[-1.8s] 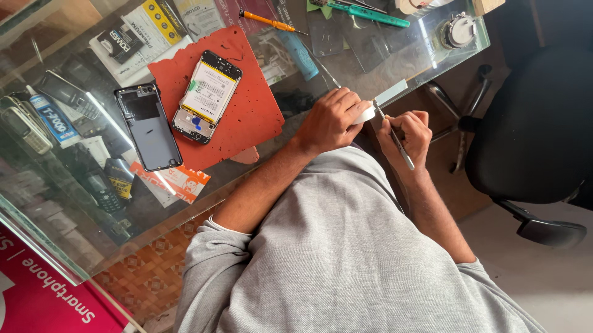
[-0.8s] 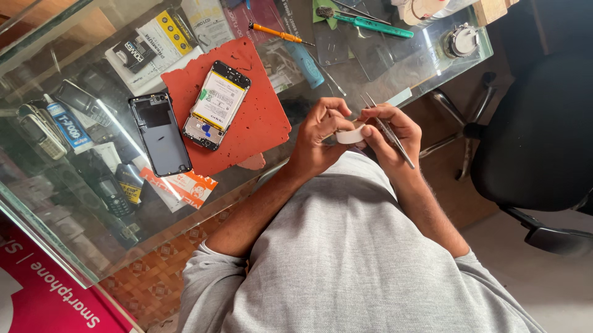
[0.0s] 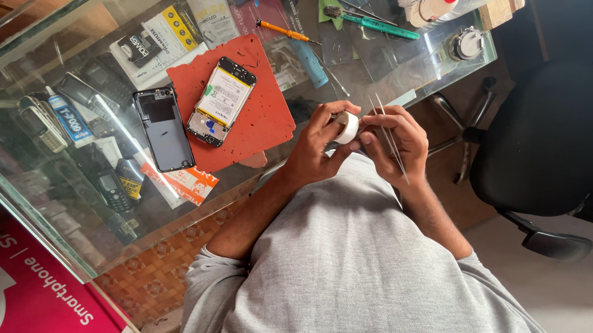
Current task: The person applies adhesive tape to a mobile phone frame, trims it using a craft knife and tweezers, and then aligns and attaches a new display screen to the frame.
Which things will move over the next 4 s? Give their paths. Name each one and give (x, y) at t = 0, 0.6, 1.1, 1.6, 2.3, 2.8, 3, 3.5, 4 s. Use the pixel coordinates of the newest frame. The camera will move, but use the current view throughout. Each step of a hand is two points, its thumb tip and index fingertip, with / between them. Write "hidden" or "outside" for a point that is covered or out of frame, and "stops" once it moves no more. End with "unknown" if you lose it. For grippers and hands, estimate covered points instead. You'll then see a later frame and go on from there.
white tape roll: (347, 128) (342, 136) (343, 138) (339, 141) (318, 132) (322, 130) (321, 129) (325, 122) (360, 149)
silver metal tweezers: (390, 139) (378, 143) (376, 145) (371, 145) (401, 132) (390, 132) (415, 134) (409, 140) (383, 161)
left hand: (360, 143)/(355, 129) (351, 149)/(345, 140) (355, 152)/(347, 142) (352, 147)/(344, 142) (336, 125)/(321, 143) (338, 125)/(321, 139) (337, 123)/(321, 136) (333, 120)/(326, 129) (354, 135)/(354, 161)
right hand: (365, 130)/(368, 118) (352, 137)/(353, 123) (353, 131)/(360, 127) (358, 132)/(360, 128) (391, 121)/(392, 116) (387, 131)/(386, 115) (406, 119)/(403, 114) (386, 122)/(400, 119) (359, 158)/(366, 141)

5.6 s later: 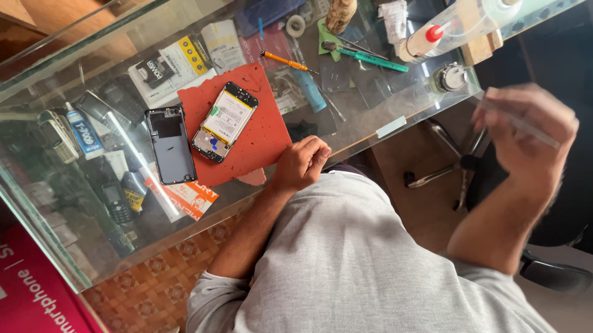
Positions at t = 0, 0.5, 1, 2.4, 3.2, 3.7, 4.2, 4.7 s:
left hand: (329, 148)/(323, 154) (330, 150)/(325, 155) (332, 151)/(326, 156) (348, 143)/(335, 153) (361, 150)/(379, 132) (361, 146)/(378, 132) (350, 132)/(348, 120) (338, 125)/(340, 114)
right hand: (483, 111)/(488, 100) outside (466, 13)/(468, 6) (410, 132)/(413, 119) (407, 145)/(401, 126) (392, 148)/(388, 129) (392, 107)/(391, 91) (360, 54)/(359, 51)

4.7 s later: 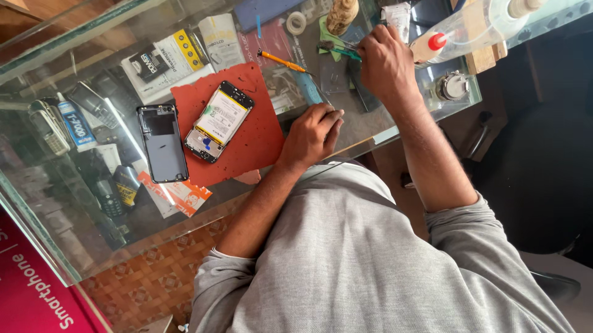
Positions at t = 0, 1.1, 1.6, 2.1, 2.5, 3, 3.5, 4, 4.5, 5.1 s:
silver metal tweezers: hidden hidden hidden hidden (405, 124) (424, 163) (415, 158) (411, 160) (407, 162) (404, 162)
left hand: (340, 124)/(341, 113) (345, 103)/(345, 94) (349, 104)/(348, 96) (359, 102)/(353, 88) (385, 134)/(380, 127) (388, 153)/(386, 140) (378, 164)/(384, 135) (377, 156)/(384, 133) stops
right hand: (362, 52)/(361, 49) (523, 42)/(516, 49) unknown

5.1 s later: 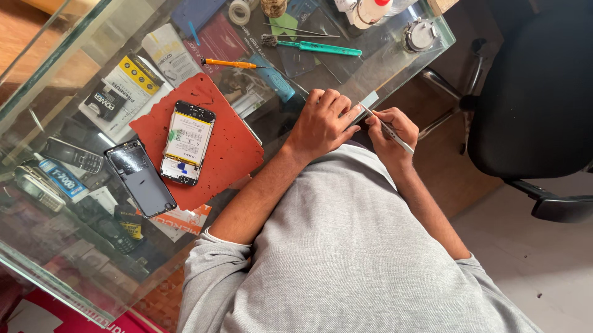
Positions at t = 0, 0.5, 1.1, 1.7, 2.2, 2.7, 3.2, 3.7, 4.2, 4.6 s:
silver metal tweezers: (389, 130) (390, 133) (390, 135) (386, 137) (384, 138) (385, 138) (387, 140) (392, 142) (406, 131) (408, 125)
left hand: (358, 130)/(358, 104) (359, 130)/(358, 107) (359, 132)/(359, 108) (363, 103)/(346, 97) (362, 102)/(345, 97) (361, 103)/(344, 97) (362, 103)/(345, 94) (362, 104)/(344, 96) (363, 108)/(355, 92) (370, 94)/(362, 88)
right hand: (372, 117)/(374, 118) (374, 119)/(376, 120) (374, 121)/(378, 124) (371, 123)/(377, 126) (370, 124)/(376, 127) (370, 124)/(377, 127) (371, 125)/(378, 130) (380, 130)/(384, 133) (391, 117)/(395, 116) (388, 115)/(390, 108)

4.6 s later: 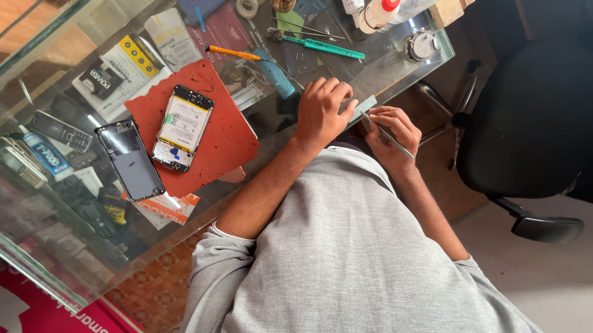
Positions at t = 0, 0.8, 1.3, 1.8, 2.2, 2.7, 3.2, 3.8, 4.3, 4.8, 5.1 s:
silver metal tweezers: (389, 136) (391, 135) (399, 125) (311, 66) (286, 77) stops
dark phone back cover: (130, 160) (130, 160) (130, 160) (130, 160) (130, 160) (130, 160) (130, 160) (130, 160) (115, 174) (140, 170) (114, 181)
small piece of white tape: (369, 103) (369, 103) (369, 103) (369, 103) (369, 103) (369, 103) (354, 105) (344, 107) (287, 128) (234, 150) (234, 144)
left hand: (355, 102)/(347, 96) (357, 102)/(349, 99) (364, 118)/(349, 99) (306, 126)/(309, 113) (201, 135)/(196, 126) (222, 133)/(220, 125) (231, 130)/(229, 121) (223, 133)/(219, 123) (98, 189)/(83, 184) (112, 179)/(101, 175) (85, 195)/(78, 191)
right hand: (370, 125)/(372, 118) (374, 124)/(375, 117) (378, 109)/(379, 102) (322, 84)/(293, 62) (377, 86)/(375, 79) (373, 95)/(371, 88) (363, 107)/(359, 99) (357, 103)/(354, 98) (291, 120)/(288, 118) (232, 148)/(233, 144) (234, 138)/(240, 136)

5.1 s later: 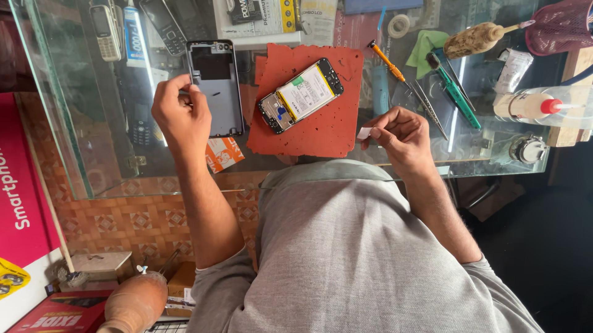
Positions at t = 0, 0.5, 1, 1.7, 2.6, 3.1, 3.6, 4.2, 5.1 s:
dark phone back cover: (216, 89) (303, 111) (334, 111) (356, 112) (370, 94) (355, 96) (362, 92) (393, 88) (265, 113)
small piece of white tape: (364, 133) (380, 124) (386, 120) (401, 101) (404, 87) (368, 91) (401, 89) (442, 86) (360, 74)
left hand: (193, 86)/(191, 79) (283, 108)/(281, 98) (319, 113)/(316, 102) (348, 123)/(321, 78) (321, 108)/(307, 68) (314, 99)/(287, 69) (323, 97)/(305, 78) (331, 90)/(329, 76) (248, 105)/(249, 92)
right hand: (373, 130)/(378, 131) (389, 132)/(390, 113) (393, 120)/(397, 120) (399, 116)/(414, 108) (394, 99)/(415, 90) (368, 110)/(385, 95) (375, 104)/(400, 93) (408, 106)/(444, 93) (349, 100)/(369, 81)

